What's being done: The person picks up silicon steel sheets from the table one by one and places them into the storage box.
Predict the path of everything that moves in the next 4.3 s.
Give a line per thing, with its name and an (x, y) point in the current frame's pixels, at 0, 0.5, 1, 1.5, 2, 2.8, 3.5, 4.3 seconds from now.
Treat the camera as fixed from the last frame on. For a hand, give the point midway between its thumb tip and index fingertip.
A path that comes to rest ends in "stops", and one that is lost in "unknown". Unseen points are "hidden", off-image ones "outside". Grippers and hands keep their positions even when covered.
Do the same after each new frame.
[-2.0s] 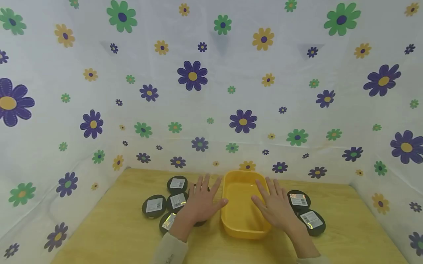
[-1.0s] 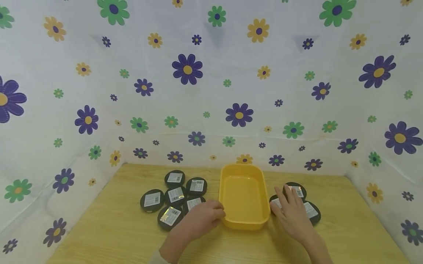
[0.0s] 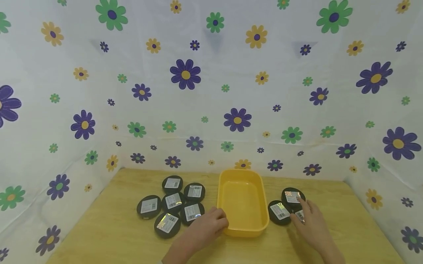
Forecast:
right hand: (284, 201) (290, 204) (290, 210) stops

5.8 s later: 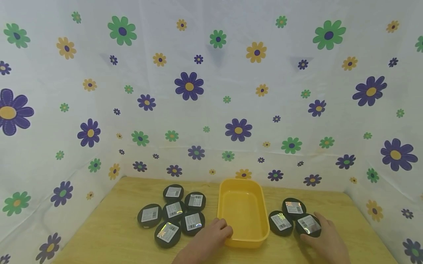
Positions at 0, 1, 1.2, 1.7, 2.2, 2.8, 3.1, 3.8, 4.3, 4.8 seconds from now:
black round disc with white label: (308, 226) (305, 222) (303, 221) (298, 214) (285, 212) (269, 215) (266, 216) (261, 219) (258, 220) (252, 218)
right hand: (294, 218) (291, 215) (290, 213) (284, 207) (272, 207) (257, 209) (254, 209) (249, 213) (246, 214) (240, 213)

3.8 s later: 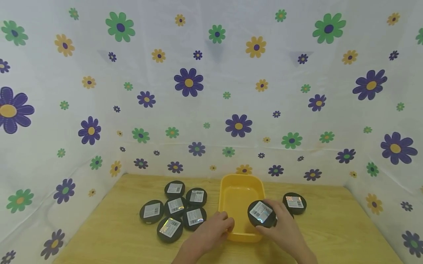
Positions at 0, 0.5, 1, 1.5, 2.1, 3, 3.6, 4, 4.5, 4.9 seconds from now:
black round disc with white label: (262, 214) (258, 215) (252, 213) (249, 213) (246, 214) (242, 215) (237, 216) stops
right hand: (250, 208) (247, 209) (241, 208) (238, 207) (235, 209) (231, 209) (225, 211) stops

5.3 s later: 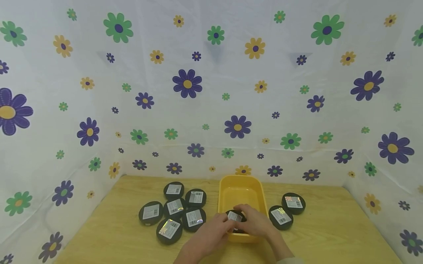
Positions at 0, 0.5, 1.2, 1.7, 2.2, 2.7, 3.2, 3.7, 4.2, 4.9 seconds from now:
right hand: (225, 211) (228, 208) (231, 209) (233, 203) (235, 202) (247, 198) (272, 195) (274, 205) (271, 207) (269, 212)

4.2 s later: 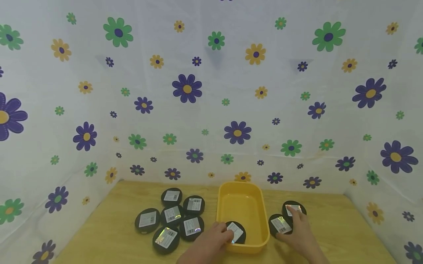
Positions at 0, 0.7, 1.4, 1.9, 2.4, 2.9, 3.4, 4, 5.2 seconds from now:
black round disc with white label: (280, 226) (280, 226) (279, 225) (279, 225) (279, 225) (278, 226) (278, 227) (278, 224) (279, 216)

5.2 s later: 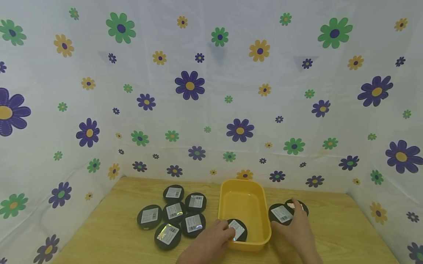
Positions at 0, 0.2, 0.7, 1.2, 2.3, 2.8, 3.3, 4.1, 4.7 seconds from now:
black round disc with white label: (281, 215) (281, 214) (279, 212) (272, 211) (260, 214) (258, 216) (256, 217) (250, 219) (246, 221)
right hand: (272, 205) (272, 204) (270, 203) (263, 203) (251, 206) (249, 207) (247, 209) (240, 212) (237, 214)

